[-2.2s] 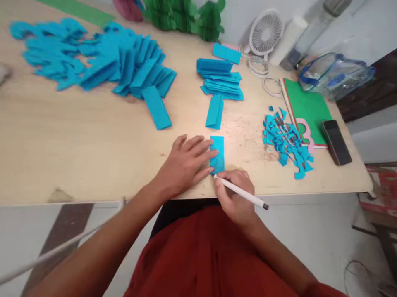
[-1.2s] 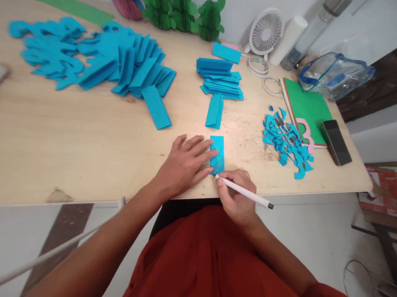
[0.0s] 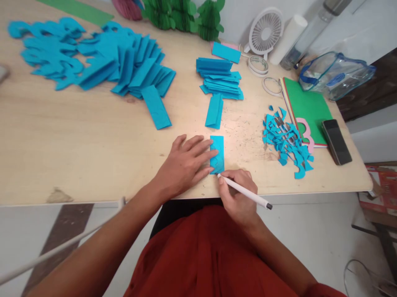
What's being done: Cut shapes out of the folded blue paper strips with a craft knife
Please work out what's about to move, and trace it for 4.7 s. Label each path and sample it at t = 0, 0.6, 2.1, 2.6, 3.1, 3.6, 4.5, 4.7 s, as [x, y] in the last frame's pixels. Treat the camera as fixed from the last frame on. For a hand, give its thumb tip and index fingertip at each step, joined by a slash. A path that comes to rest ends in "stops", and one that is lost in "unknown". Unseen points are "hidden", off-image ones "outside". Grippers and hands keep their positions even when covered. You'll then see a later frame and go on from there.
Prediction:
white pen with dark end: [245, 191] [246, 194] [229, 191] [229, 190] [229, 190] [229, 191] [231, 173] [231, 173]
left hand: [209, 166]/[215, 156] [209, 166]/[216, 156] [207, 167]/[213, 156] [205, 170]/[212, 153] stops
right hand: [224, 178]/[220, 181] [229, 177]/[220, 173] [219, 170]/[212, 159] [219, 170]/[212, 159] [220, 169]/[212, 159] [220, 170]/[212, 158] [218, 159]/[211, 149] [218, 159]/[211, 150]

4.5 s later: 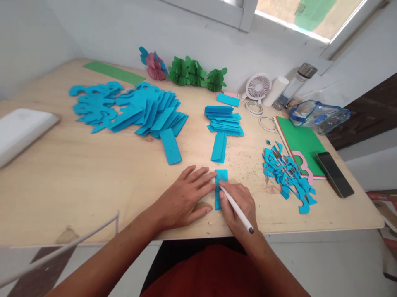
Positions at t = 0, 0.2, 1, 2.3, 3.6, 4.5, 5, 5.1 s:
white pen with dark end: [236, 209] [237, 209] [240, 187] [241, 191] [242, 195] [242, 201] [238, 204] [238, 203]
right hand: [223, 194]/[217, 184] [224, 194]/[217, 185] [223, 180]/[220, 182] [224, 183]/[222, 185] [226, 187]/[224, 190] [227, 190]/[222, 186] [225, 192]/[220, 189] [225, 192]/[220, 190]

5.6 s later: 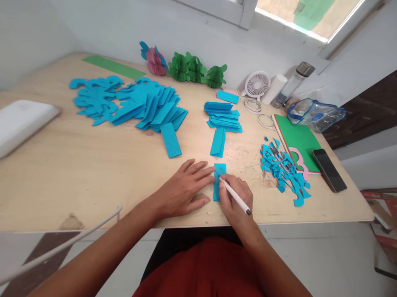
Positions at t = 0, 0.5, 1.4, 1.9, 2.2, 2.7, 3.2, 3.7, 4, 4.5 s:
white pen with dark end: [235, 196] [236, 195] [242, 183] [241, 182] [241, 179] [243, 180] [244, 180] [244, 180] [243, 180] [240, 181]
right hand: [223, 184]/[218, 182] [223, 184]/[219, 182] [222, 179]/[220, 180] [222, 178]/[219, 181] [222, 177]/[220, 180] [224, 177]/[222, 180] [225, 176]/[224, 180] [225, 176]/[224, 180] [225, 175]/[223, 178] [222, 175]/[220, 177]

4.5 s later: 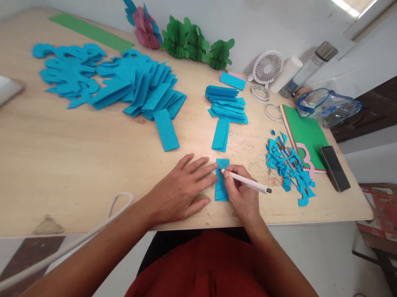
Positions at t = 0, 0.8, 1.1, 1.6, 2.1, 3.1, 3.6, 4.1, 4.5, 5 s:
white pen with dark end: [246, 181] [243, 179] [242, 178] [259, 193] [240, 227] [239, 228] [240, 230] [245, 223] [245, 223] [251, 199]
left hand: [208, 198]/[220, 179] [208, 198]/[220, 179] [208, 198]/[221, 180] [208, 199]/[219, 184] [209, 198]/[219, 183] [206, 214]/[221, 195] [203, 216]/[220, 197] stops
right hand: [226, 173]/[224, 175] [224, 172]/[220, 171] [225, 172]/[219, 171] [236, 181]/[232, 175] [225, 204]/[218, 194] [225, 205]/[217, 193] [226, 204]/[219, 194] [229, 201]/[221, 192] [229, 202]/[222, 193] [226, 190]/[224, 186]

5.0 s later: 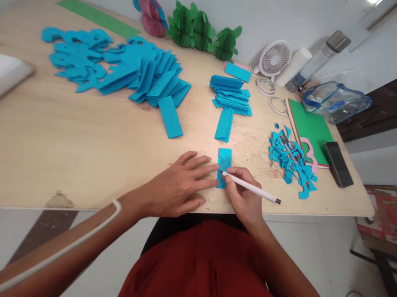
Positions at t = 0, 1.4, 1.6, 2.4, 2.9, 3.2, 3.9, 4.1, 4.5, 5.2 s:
right hand: [228, 178]/[225, 174] [228, 176]/[224, 178] [228, 176]/[225, 178] [230, 179]/[228, 179] [231, 180]/[229, 179] [231, 181]/[229, 181] stops

